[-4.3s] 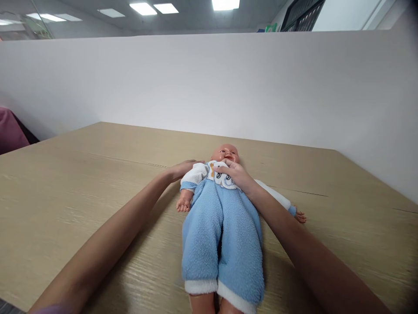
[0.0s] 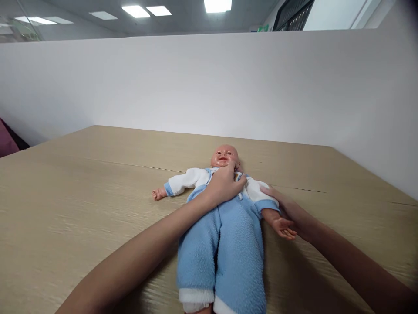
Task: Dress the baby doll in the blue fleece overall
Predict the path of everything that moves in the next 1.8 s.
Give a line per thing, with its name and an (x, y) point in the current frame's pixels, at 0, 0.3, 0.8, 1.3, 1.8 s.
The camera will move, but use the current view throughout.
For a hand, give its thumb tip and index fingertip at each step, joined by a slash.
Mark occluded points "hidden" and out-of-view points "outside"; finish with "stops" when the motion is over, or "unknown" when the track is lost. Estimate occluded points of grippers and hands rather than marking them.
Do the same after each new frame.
left hand: (242, 176)/(240, 173) (243, 176)/(241, 173) (242, 175)/(239, 174) (259, 189)/(255, 183) (259, 200)/(253, 196)

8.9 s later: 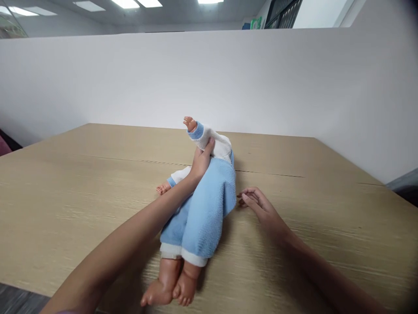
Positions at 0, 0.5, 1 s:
baby doll in blue fleece overall: (209, 192) (226, 206) (222, 203)
left hand: (214, 138)/(216, 138) (257, 178)/(255, 165) (200, 180)/(198, 185)
right hand: (243, 195)/(242, 196) (283, 171)/(254, 178) (268, 187)/(266, 177)

